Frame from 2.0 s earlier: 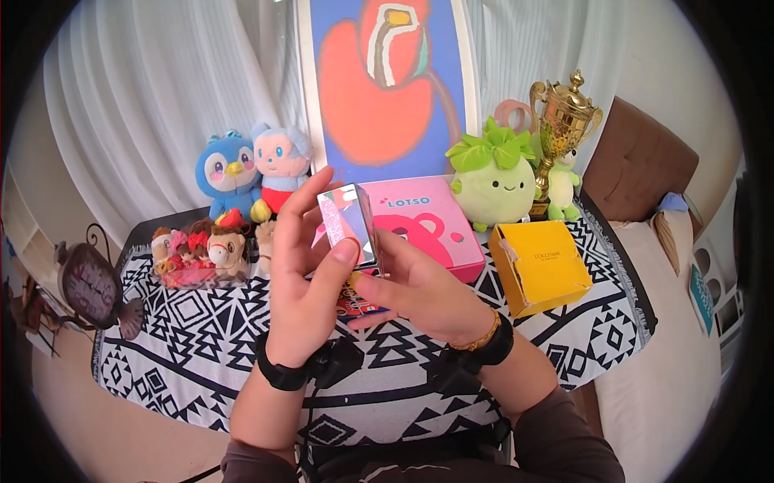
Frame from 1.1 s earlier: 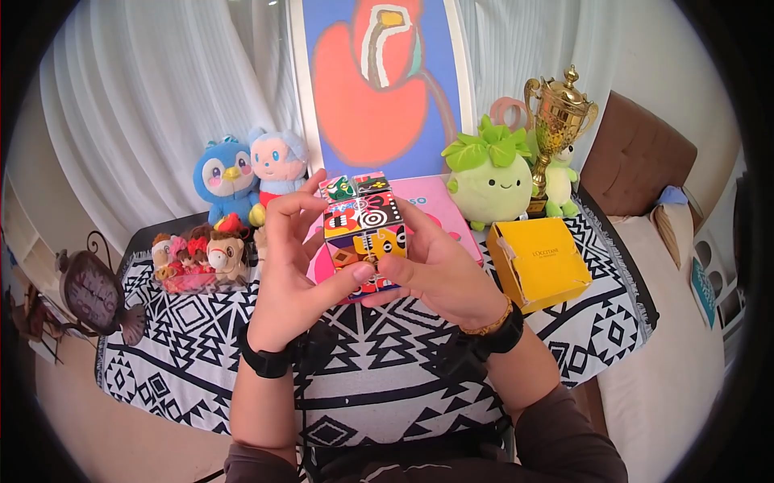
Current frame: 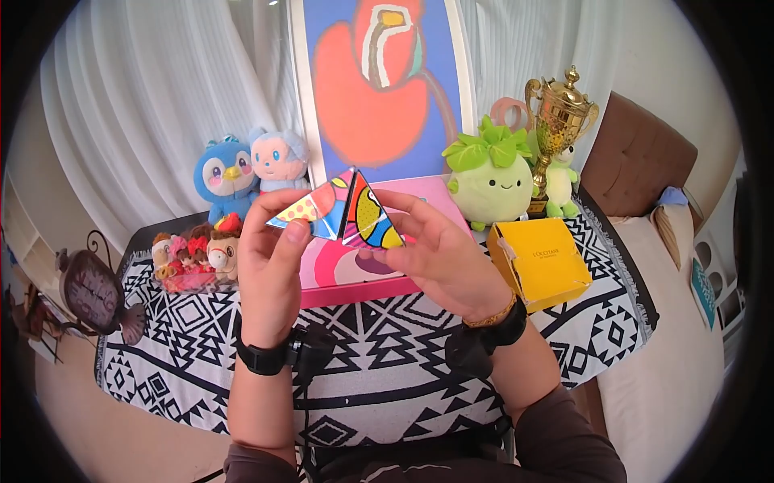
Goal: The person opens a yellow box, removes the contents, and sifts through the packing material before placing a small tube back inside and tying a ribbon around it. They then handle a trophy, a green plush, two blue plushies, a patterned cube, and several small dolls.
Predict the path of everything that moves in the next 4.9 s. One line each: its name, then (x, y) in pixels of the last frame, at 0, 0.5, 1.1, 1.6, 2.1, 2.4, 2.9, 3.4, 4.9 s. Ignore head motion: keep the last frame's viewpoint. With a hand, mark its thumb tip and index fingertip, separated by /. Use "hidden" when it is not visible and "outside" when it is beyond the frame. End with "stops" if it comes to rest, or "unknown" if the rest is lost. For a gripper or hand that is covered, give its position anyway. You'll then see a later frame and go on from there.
colorful patterned folding cube: (342, 214) (354, 211) (365, 207) (365, 210) (349, 261) (355, 255) (347, 241) (333, 244) (343, 190)
left hand: (290, 217)/(297, 190) (253, 208)/(299, 193) (328, 222)/(311, 171) (332, 223)/(298, 164) (353, 259)/(317, 164) (364, 252)/(315, 166) (325, 233)/(302, 188) (305, 221)/(278, 193) (329, 231)/(259, 160)
right hand: (389, 238)/(376, 195) (448, 181)/(390, 200) (422, 192)/(400, 179) (404, 210)/(392, 189) (380, 250)/(371, 226) (367, 278)/(356, 235) (373, 264)/(372, 231) (396, 227)/(382, 205) (402, 224)/(392, 168)

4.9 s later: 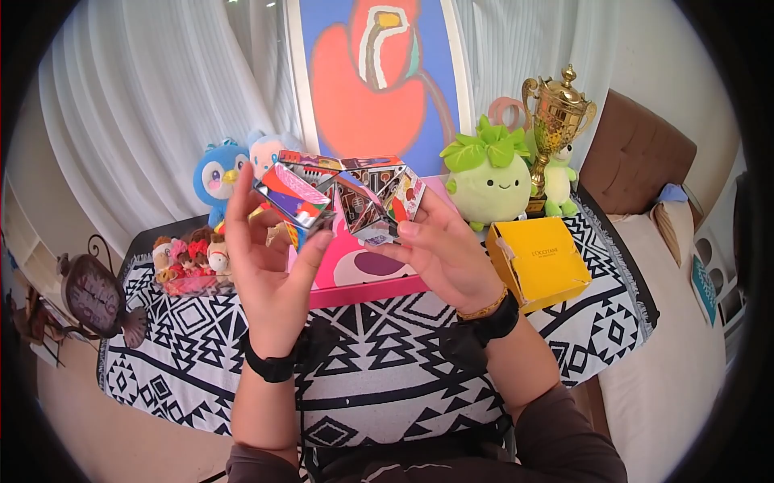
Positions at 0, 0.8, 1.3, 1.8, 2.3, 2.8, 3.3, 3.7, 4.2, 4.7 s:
colorful patterned folding cube: (340, 193) (362, 221) (358, 219) (353, 219) (354, 237) (367, 231) (361, 237) (363, 236) (366, 234) (381, 205)
left hand: (326, 234)/(256, 165) (373, 267)/(293, 174) (327, 241)/(276, 178) (302, 222)/(313, 203) (367, 277)/(344, 206) (372, 275)/(345, 193) (369, 276)/(343, 190) (351, 279)/(326, 196) (341, 268)/(352, 207) (362, 248)/(339, 194)
right hand: (398, 226)/(389, 171) (382, 255)/(392, 162) (407, 217)/(410, 178) (404, 214)/(386, 216) (378, 240)/(378, 201) (375, 237)/(369, 194) (387, 222)/(371, 186) (385, 232)/(373, 183) (384, 231)/(374, 184) (420, 211)/(403, 181)

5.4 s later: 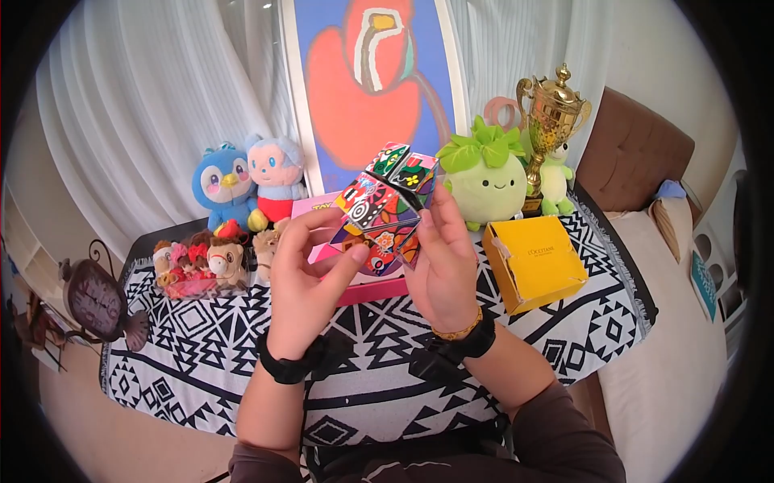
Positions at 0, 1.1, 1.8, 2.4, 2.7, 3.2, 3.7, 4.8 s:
colorful patterned folding cube: (385, 208) (360, 222) (334, 223) (344, 239) (347, 240) (346, 243) (359, 250) (341, 238)
left hand: (359, 251)/(338, 217) (337, 250)/(321, 207) (302, 232)/(281, 198) (305, 246)/(281, 202) (295, 243)/(277, 195) (265, 223)/(284, 202) (294, 222)/(321, 203) (362, 277)/(324, 200)
right hand: (426, 211)/(422, 170) (396, 222)/(406, 159) (385, 223)/(385, 184) (385, 231)/(392, 184) (402, 219)/(404, 174) (411, 204)/(396, 199) (408, 204)/(370, 208) (381, 248)/(369, 199)

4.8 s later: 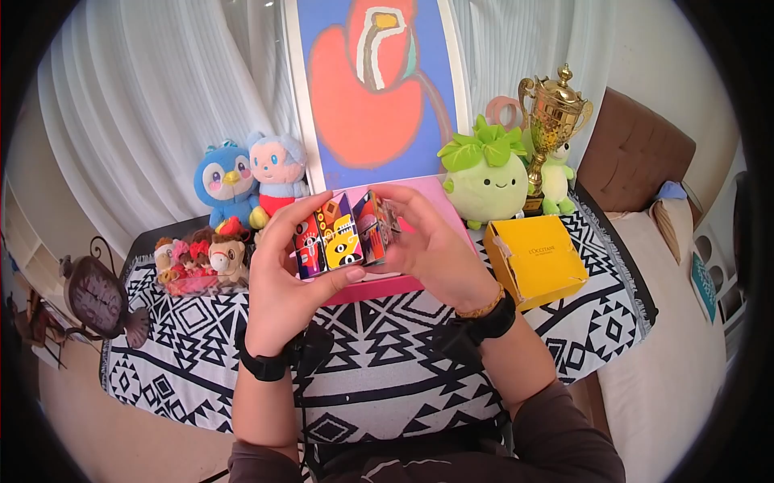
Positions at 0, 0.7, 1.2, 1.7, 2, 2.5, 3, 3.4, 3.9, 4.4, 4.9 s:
colorful patterned folding cube: (343, 234) (358, 247) (399, 256) (524, 220) (527, 218) (494, 219) (517, 240) (487, 250) (484, 241) (487, 240) (492, 247)
yellow cardboard box: (536, 262) (536, 262) (536, 262) (536, 262) (536, 262) (541, 262) (568, 253) (569, 251) (569, 251) (569, 251) (563, 257)
left hand: (365, 274)/(328, 197) (361, 280)/(338, 219) (390, 285)/(379, 228) (513, 251)/(506, 194) (522, 244)/(514, 197) (494, 240)/(482, 201) (509, 257)/(508, 219) (499, 239)/(492, 210) (367, 213)/(364, 198) (227, 249)/(229, 238) (218, 250)/(219, 241)
right hand: (384, 244)/(372, 196) (365, 270)/(363, 209) (405, 280)/(396, 221) (523, 237)/(515, 199) (530, 235)/(519, 205) (503, 280)/(511, 230) (531, 253)/(532, 219) (498, 263)/(490, 230) (496, 256)/(483, 222) (498, 251)/(482, 220) (547, 217)/(558, 202)

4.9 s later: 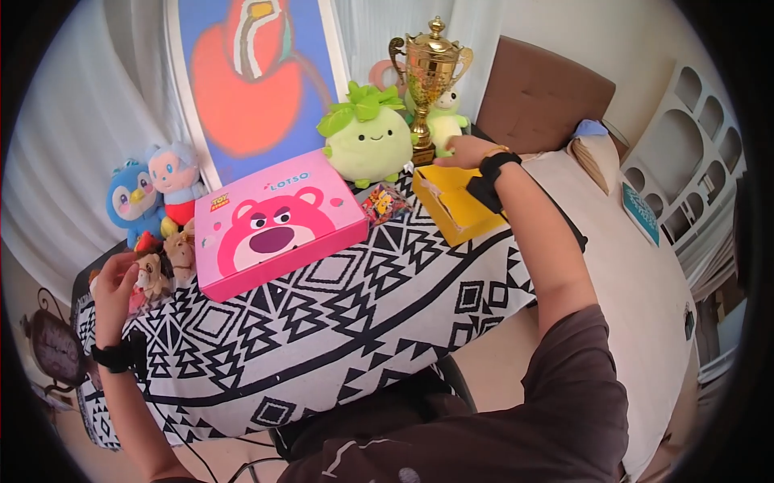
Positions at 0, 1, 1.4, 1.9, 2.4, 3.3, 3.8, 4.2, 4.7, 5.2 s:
colorful patterned folding cube: (385, 204) (385, 204) (385, 204) (385, 204) (385, 204) (385, 204) (381, 204) (378, 204) (376, 177) (302, 311)
yellow cardboard box: (464, 202) (452, 191) (448, 190) (454, 190) stops
beige plush horse with yellow saddle: (181, 254) (181, 254) (181, 254) (181, 243) (259, 300) (377, 179) (341, 225) (288, 269) (248, 303) (185, 291)
left hand: (133, 266)/(133, 257) (127, 301)/(128, 292) (133, 305)/(131, 297) (191, 255)/(173, 236) (237, 317)/(241, 271) (322, 274)/(304, 225) (342, 261)/(318, 222) (273, 295)/(260, 274) (235, 326)/(221, 303) (176, 311)/(165, 292)
right hand: (436, 165)/(449, 150) (443, 238)/(455, 184) (449, 221)/(458, 167) (386, 220)/(382, 177) (301, 312)/(274, 250) (386, 208)/(366, 159) (368, 248)/(346, 209) (392, 218)/(371, 188) (395, 190)/(383, 162) (328, 325)/(304, 292)

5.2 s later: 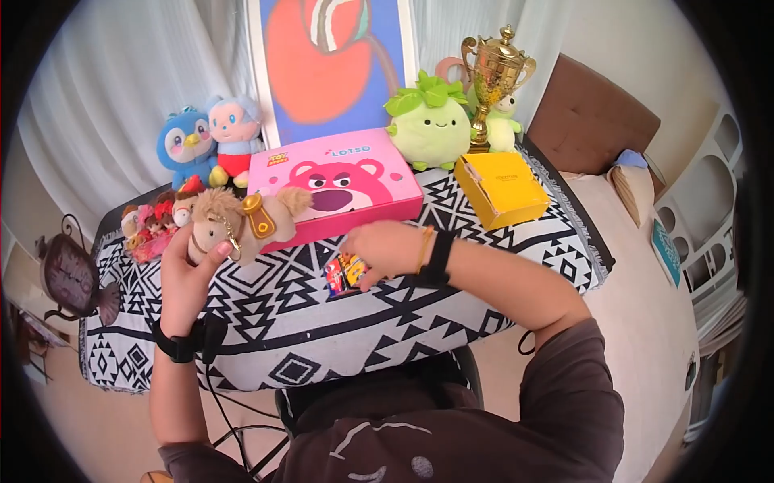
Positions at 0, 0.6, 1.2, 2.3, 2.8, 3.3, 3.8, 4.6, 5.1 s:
colorful patterned folding cube: (347, 273) (355, 284) (354, 278) (356, 287) (356, 287) (361, 279) (356, 273) (365, 269) (356, 272)
beige plush horse with yellow saddle: (246, 222) (356, 227) (393, 248) (329, 257) (344, 261) (330, 273) (302, 292) (313, 295) (281, 282)
left hand: (228, 243)/(219, 224) (349, 246)/(335, 212) (344, 289)/(336, 256) (329, 299)/(317, 248) (330, 284)/(321, 240) (317, 291)/(313, 260) (280, 285)/(289, 257) (284, 315)/(299, 279) (277, 308)/(271, 257)
right hand: (371, 289)/(354, 254) (367, 262)/(351, 211) (404, 263)/(396, 231) (353, 275)/(347, 242) (368, 287)/(348, 239) (379, 291)/(369, 255) (377, 294)/(367, 251) stops

